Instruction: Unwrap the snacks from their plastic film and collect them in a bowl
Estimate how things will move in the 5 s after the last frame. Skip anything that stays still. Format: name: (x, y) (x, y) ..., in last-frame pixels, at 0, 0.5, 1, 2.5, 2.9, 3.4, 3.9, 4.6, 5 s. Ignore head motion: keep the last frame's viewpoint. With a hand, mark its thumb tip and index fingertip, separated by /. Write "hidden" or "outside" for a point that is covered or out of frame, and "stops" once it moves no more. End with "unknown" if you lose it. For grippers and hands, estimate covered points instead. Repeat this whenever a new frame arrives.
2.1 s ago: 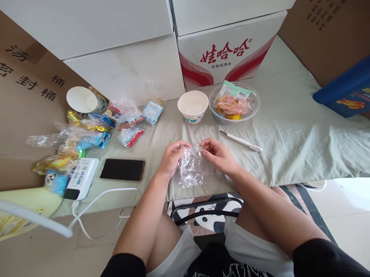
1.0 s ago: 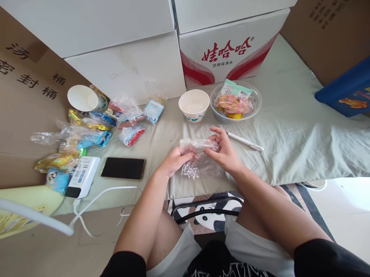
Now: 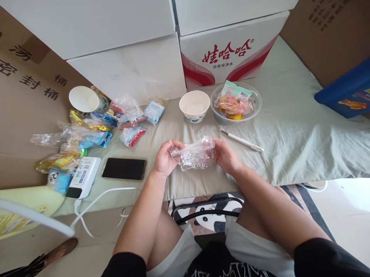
small clear plastic film: (195, 155) (196, 158) (198, 162) (196, 165) (196, 165) (196, 165) (196, 164) (196, 164) (197, 161)
left hand: (176, 141)/(181, 150) (188, 149)/(186, 151) (197, 153)/(195, 156) (199, 154)/(195, 158) (198, 154)/(195, 159) (198, 154)/(196, 159) (199, 153)/(196, 158) (199, 154)/(196, 158) (195, 151)/(192, 156)
right hand: (211, 141)/(206, 148) (207, 142)/(207, 151) (201, 150)/(203, 155) (198, 155)/(200, 159) (198, 155)/(200, 159) (198, 155)/(200, 160) (198, 155)/(200, 160) (198, 155)/(200, 160) (201, 149)/(205, 156)

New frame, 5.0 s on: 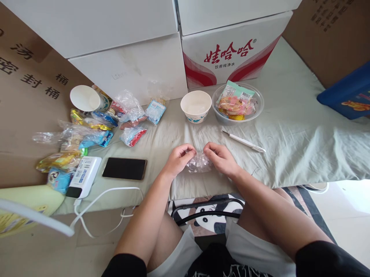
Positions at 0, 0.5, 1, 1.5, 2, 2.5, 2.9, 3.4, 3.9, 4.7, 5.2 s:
small clear plastic film: (198, 162) (196, 155) (196, 163) (199, 156) (197, 152) hidden hidden hidden hidden hidden hidden
large clear plastic film: (132, 135) (132, 135) (132, 135) (132, 135) (132, 135) (132, 135) (135, 135) (138, 133) (196, 136) (179, 143) (204, 152)
red snack packet: (138, 138) (138, 138) (138, 138) (138, 138) (138, 138) (138, 138) (141, 136) (144, 134) (195, 137) (172, 143) (201, 164)
blue snack packet: (132, 134) (132, 134) (132, 134) (132, 134) (132, 134) (132, 134) (135, 133) (137, 132) (151, 135) (179, 143) (204, 153)
white utility knife: (245, 142) (245, 142) (245, 142) (245, 142) (245, 142) (245, 142) (245, 142) (245, 142) (245, 142) (227, 135) (219, 142)
left hand: (197, 151)/(194, 156) (185, 151)/(184, 150) (189, 150)/(181, 135) (199, 153)/(195, 153) (190, 145)/(185, 151) (190, 105)/(193, 101) (184, 84)/(184, 84) (149, 138)/(131, 126) (192, 131)/(191, 129) (169, 136)/(184, 136) (199, 151)/(209, 156)
right hand: (202, 150)/(206, 156) (206, 144)/(212, 155) (197, 164)/(198, 161) (200, 155)/(201, 151) (203, 146)/(206, 156) (209, 139)/(211, 145) (212, 140)/(211, 147) (205, 146)/(206, 152) (214, 139)/(214, 144) (228, 142)/(228, 140) (204, 153)/(210, 144)

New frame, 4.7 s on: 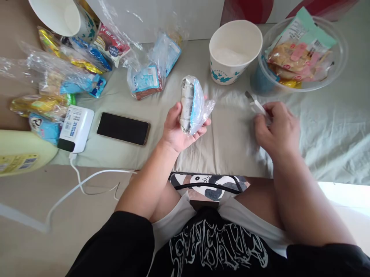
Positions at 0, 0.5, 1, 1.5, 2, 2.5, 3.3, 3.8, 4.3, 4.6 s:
large clear plastic film: (195, 106) (231, 125) (237, 116) (207, 104) (196, 89) (224, 124) (234, 114) (225, 119) (234, 123) (228, 127)
red snack packet: (186, 105) (221, 140) (225, 120) (193, 110) (202, 119) (210, 129) (233, 128) (227, 129) stops
blue snack packet: (195, 106) (230, 127) (236, 118) (208, 102) (196, 89) (225, 124) (240, 115) (236, 118) stops
white utility knife: (260, 109) (254, 113) (245, 111) (233, 113) (228, 122) (250, 107) (261, 116) stops
left hand: (184, 92)/(201, 99) (225, 123)/(230, 132) (231, 135)/(221, 108) (206, 108)/(198, 96) (199, 102)/(186, 90) (226, 131)/(218, 112) (200, 108)/(192, 105) (200, 108)/(195, 111) (195, 110)/(195, 102) (208, 120)/(208, 112)
right hand: (257, 118)/(256, 115) (229, 126)/(236, 116) (235, 117)/(236, 122) (233, 119)/(229, 112) (233, 124)/(226, 122) (246, 119)/(241, 113) (258, 119)/(255, 107) (236, 127)/(232, 117) (277, 115)/(280, 103) (249, 119)/(241, 109)

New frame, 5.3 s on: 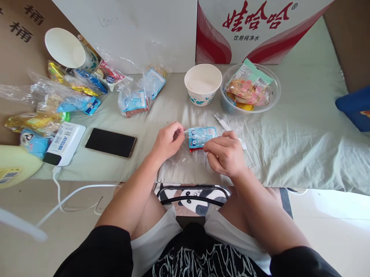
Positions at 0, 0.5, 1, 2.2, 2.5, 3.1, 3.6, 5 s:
large clear plastic film: (195, 146) (193, 149) (191, 151) (205, 141) (208, 144) (211, 147) stops
red snack packet: (195, 150) (194, 153) (198, 152) (292, 103) (257, 93) (241, 99) (246, 100) (246, 100)
blue snack packet: (202, 138) (202, 141) (201, 141) (337, 103) (272, 92) (254, 100) (282, 104) (283, 95)
left hand: (182, 134)/(181, 136) (183, 130)/(180, 134) (190, 133)/(183, 136) (169, 123)/(165, 127) (174, 126)/(170, 127) (176, 128)/(172, 129) stops
right hand: (210, 147)/(206, 154) (208, 145)/(204, 140) (203, 152)/(203, 135) (288, 117)/(292, 93) (260, 99)/(262, 83) (245, 105)/(245, 94) (272, 110)/(276, 97) (267, 106)/(286, 91)

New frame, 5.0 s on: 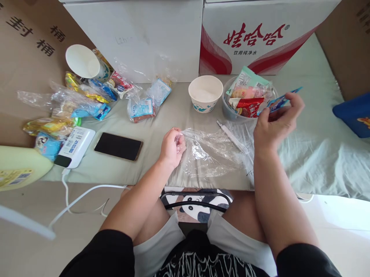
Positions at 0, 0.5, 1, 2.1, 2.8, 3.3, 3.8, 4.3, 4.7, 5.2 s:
large clear plastic film: (215, 151) (215, 150) (215, 152) (212, 147) (204, 145) (172, 155) (181, 152) (213, 141) (220, 147) (220, 148)
blue snack packet: (280, 102) (281, 103) (274, 105) (268, 102) stops
left hand: (182, 133)/(177, 135) (182, 134)/(177, 136) (182, 134)/(177, 135) (196, 143)/(186, 122) (178, 125)/(173, 126) (156, 124)/(158, 136) (159, 120)/(164, 133) (178, 127)/(175, 126) (171, 124)/(169, 123) (167, 117)/(165, 123)
right hand: (266, 113)/(284, 99) (267, 116)/(285, 101) (264, 116)/(276, 100) (212, 138)/(209, 134) (228, 134)/(245, 117) (201, 152)/(207, 127) (209, 139)/(214, 136) (250, 128)/(252, 127) (266, 133)/(267, 128) (275, 134)/(267, 141)

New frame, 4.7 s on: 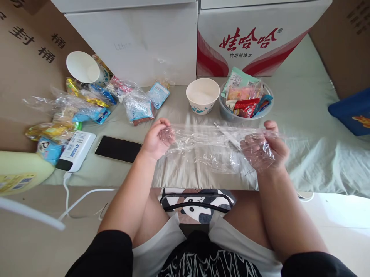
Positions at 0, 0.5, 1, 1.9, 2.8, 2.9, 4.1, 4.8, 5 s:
large clear plastic film: (219, 148) (218, 149) (234, 177) (206, 150) (202, 156) (203, 158) (202, 156) (200, 156) (198, 156)
left hand: (170, 126)/(167, 126) (166, 120)/(164, 125) (178, 131)/(170, 129) (189, 132)/(202, 132) (193, 134)/(193, 133) (192, 135)/(193, 134) (196, 138)/(192, 135) stops
right hand: (262, 134)/(263, 128) (271, 134)/(263, 141) (280, 138)/(250, 147) (204, 143)/(208, 146) (213, 138)/(209, 136) (214, 138)/(211, 138) (208, 141)/(211, 144) stops

